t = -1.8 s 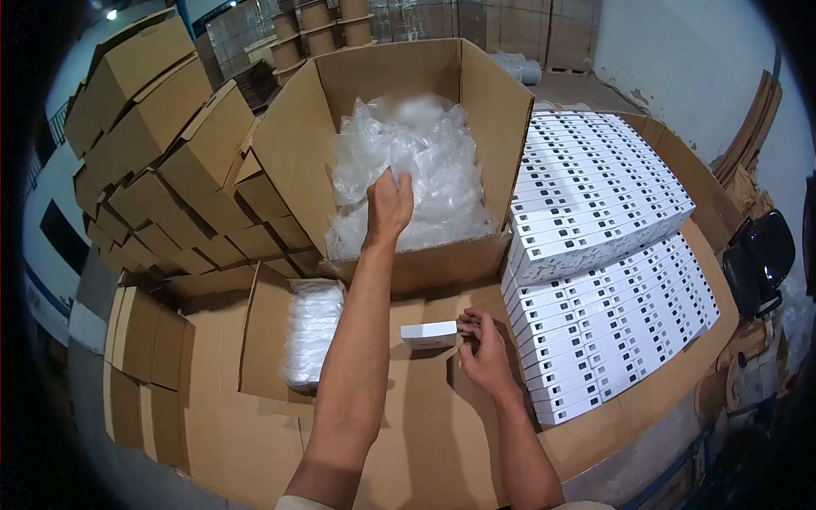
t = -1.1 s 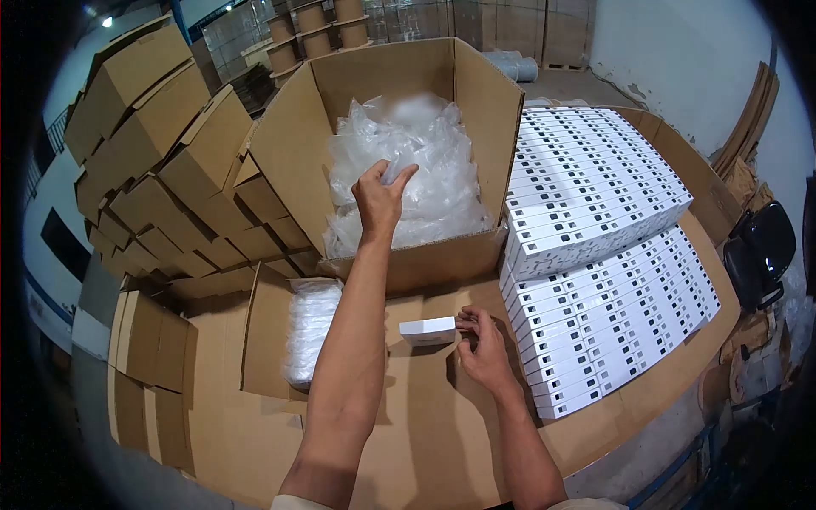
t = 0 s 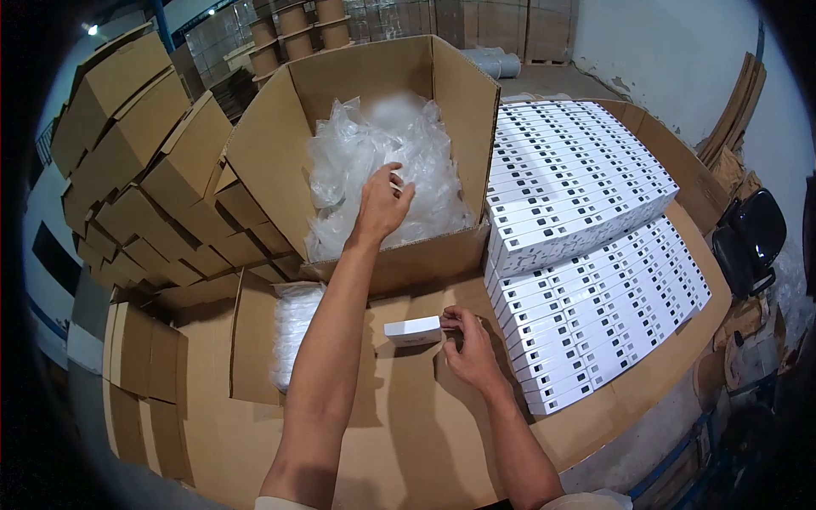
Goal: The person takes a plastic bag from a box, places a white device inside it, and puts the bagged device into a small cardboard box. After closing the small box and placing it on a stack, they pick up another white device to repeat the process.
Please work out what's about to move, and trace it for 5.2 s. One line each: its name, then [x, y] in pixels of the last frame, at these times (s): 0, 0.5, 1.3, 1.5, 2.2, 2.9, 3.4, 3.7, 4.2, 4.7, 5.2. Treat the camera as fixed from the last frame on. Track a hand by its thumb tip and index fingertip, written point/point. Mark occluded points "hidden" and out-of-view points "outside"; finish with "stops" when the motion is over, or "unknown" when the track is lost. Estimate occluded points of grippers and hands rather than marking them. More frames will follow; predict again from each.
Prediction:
clear plastic bag: hidden [388, 168] [378, 148] [359, 106] [381, 301] [437, 373] [434, 383] [419, 399] stops
left hand: [411, 183]/[401, 178] [397, 178]/[390, 173] [389, 148]/[385, 146] [376, 116]/[367, 107] [388, 312]/[364, 290] [411, 384]/[410, 375] [404, 379]/[408, 374] [400, 369]/[402, 375] [383, 368]/[379, 375] [401, 372]/[384, 356] [424, 387]/[414, 375]

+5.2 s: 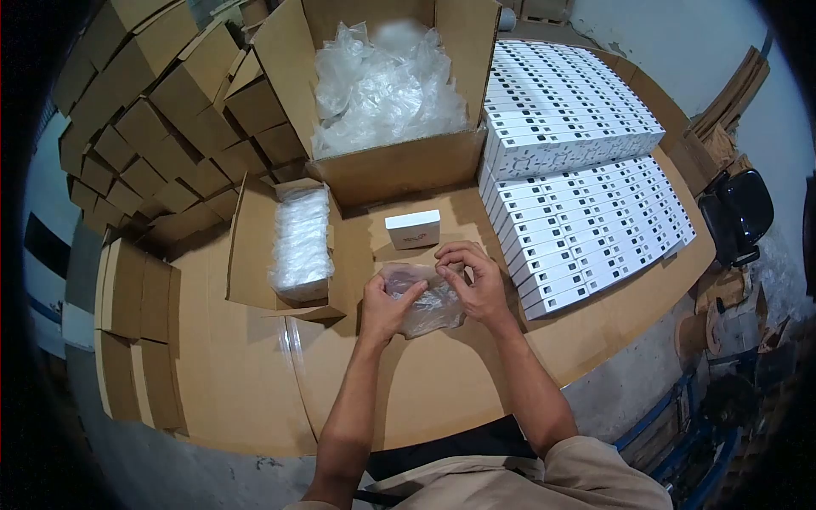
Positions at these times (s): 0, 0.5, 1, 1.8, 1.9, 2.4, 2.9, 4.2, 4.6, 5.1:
white square device with logo: [413, 228] [413, 228] [413, 228] [413, 228] [413, 228] [413, 229] [433, 202] [437, 233] [434, 239] [418, 245]
clear plastic bag: [425, 300] [423, 301] [425, 297] [424, 280] [420, 279] [415, 278] [419, 279] [419, 287] stops
left hand: [424, 285]/[413, 275] [424, 287]/[417, 273] [430, 297]/[419, 269] [430, 296]/[415, 276] [427, 293]/[410, 274] [421, 286]/[404, 268] [421, 289]/[404, 269] [420, 287]/[402, 268] [423, 290]/[406, 269] [412, 276]/[401, 262]
right hand: [440, 270]/[442, 264] [441, 284]/[442, 270] [432, 292]/[425, 272] [453, 214]/[442, 205] [456, 214]/[448, 200] [431, 237]/[429, 213] [457, 216]/[467, 205] [466, 220]/[472, 208] [460, 223]/[465, 211] [443, 228]/[450, 222]

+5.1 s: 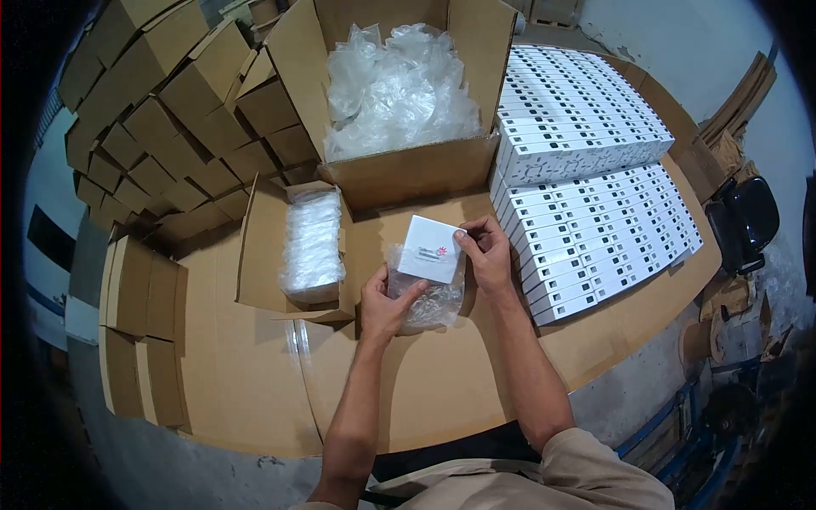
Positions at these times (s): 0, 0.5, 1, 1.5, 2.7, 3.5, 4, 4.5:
white square device with logo: [430, 250] [419, 247] [421, 259] [423, 271] stops
clear plastic bag: [426, 293] [420, 287] [423, 288] [424, 283] [420, 263] [420, 269] [418, 267] [414, 266]
left hand: [423, 281]/[412, 267] [395, 260]/[401, 257] [381, 258]/[398, 254] [387, 255]/[397, 245] [399, 261]/[393, 242] [408, 269]/[408, 264] [403, 261]/[395, 265] [402, 258]/[393, 257]
right hand: [455, 234]/[462, 228] [438, 267]/[442, 223] [439, 266]/[441, 231] [448, 251]/[444, 245] [435, 268]/[431, 240] [439, 268]/[436, 262] [441, 260]/[441, 251] [438, 277]/[428, 258]

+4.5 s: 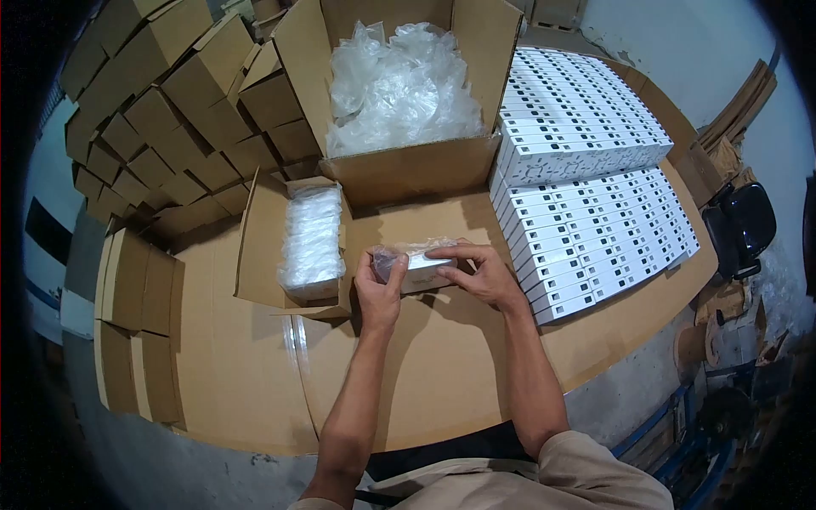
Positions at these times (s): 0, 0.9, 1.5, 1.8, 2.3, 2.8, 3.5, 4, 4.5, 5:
white square device with logo: [421, 268] [430, 267] [424, 270] [421, 270] [424, 241] [312, 267] [299, 287] [301, 296] [312, 299] [313, 298]
clear plastic bag: [414, 264] [422, 264] [421, 270] [417, 270] [414, 239] [304, 267] [291, 286] [296, 294] [307, 298] [311, 297]
left hand: [402, 256]/[393, 254] [426, 275]/[425, 259] [420, 272]/[407, 258] [421, 271]/[398, 249] [423, 341]/[391, 301] [411, 386]/[386, 350] [408, 380]/[383, 348] [409, 381]/[386, 350] [415, 381]/[390, 353] [433, 309]/[422, 273]
right hand: [438, 274]/[429, 255] [441, 271]/[435, 254] [442, 273]/[434, 251] [445, 272]/[436, 254] [453, 253]/[458, 230] [353, 287]/[350, 262] [341, 302]/[321, 286] [344, 318]/[317, 297] [349, 325]/[319, 299] [429, 315]/[413, 269]

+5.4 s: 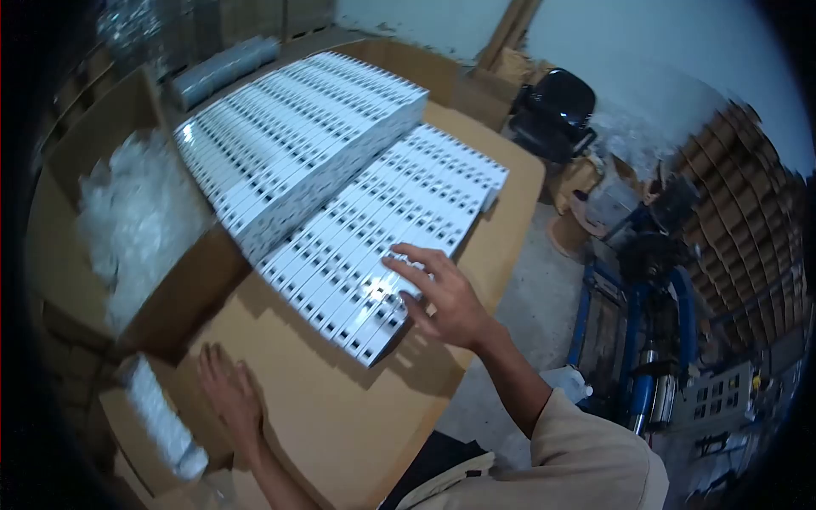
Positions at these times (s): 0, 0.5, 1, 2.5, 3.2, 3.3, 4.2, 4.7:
white square device with logo: [496, 186] [496, 186] [501, 193] [314, 241] [213, 342] [205, 342] [214, 343] [213, 345]
left hand: [237, 366]/[214, 349] [236, 351]/[211, 335] [236, 351]/[212, 337] [232, 362]/[211, 343] [190, 357]/[193, 348] [190, 358]/[191, 348] [211, 367]/[200, 354] [204, 368]/[180, 350]
right hand: [407, 295]/[387, 261] [505, 208]/[506, 180] [510, 199]/[515, 176] [325, 250]/[328, 221] [223, 344]/[214, 323] [222, 349]/[210, 330] [237, 338]/[231, 320] [250, 336]/[234, 311]

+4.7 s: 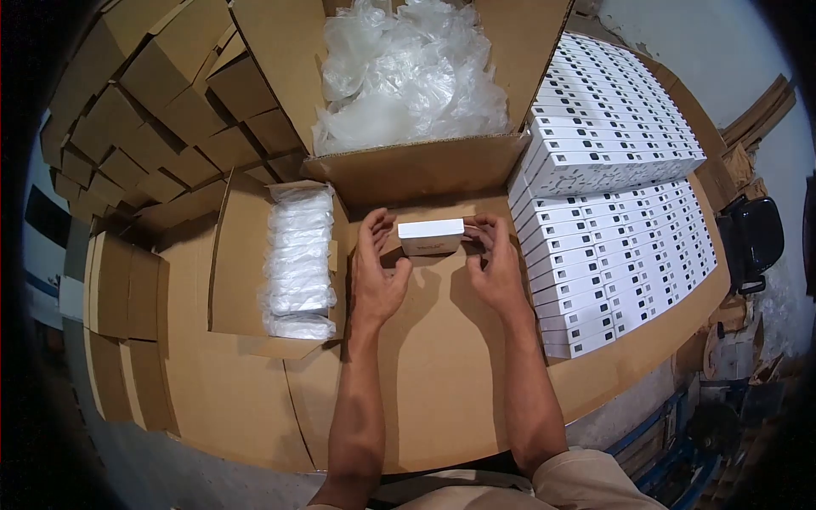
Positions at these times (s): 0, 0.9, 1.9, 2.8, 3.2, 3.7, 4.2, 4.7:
clear plastic bag: hidden [461, 81] [420, 132] [435, 304] [436, 298] [421, 293] [426, 292] [441, 299]
left hand: [403, 250]/[389, 217] [467, 85]/[459, 67] [426, 135]/[404, 98] [406, 282]/[413, 283] [392, 278]/[404, 295] [378, 276]/[393, 277] [375, 273]/[387, 283] [412, 279]/[418, 280]
right hand: [473, 254]/[477, 222] [475, 249]/[484, 218] [479, 256]/[488, 230] [458, 294]/[463, 287] [475, 273]/[472, 270] [445, 287]/[451, 272] [467, 278]/[472, 267] [480, 266]/[477, 271]

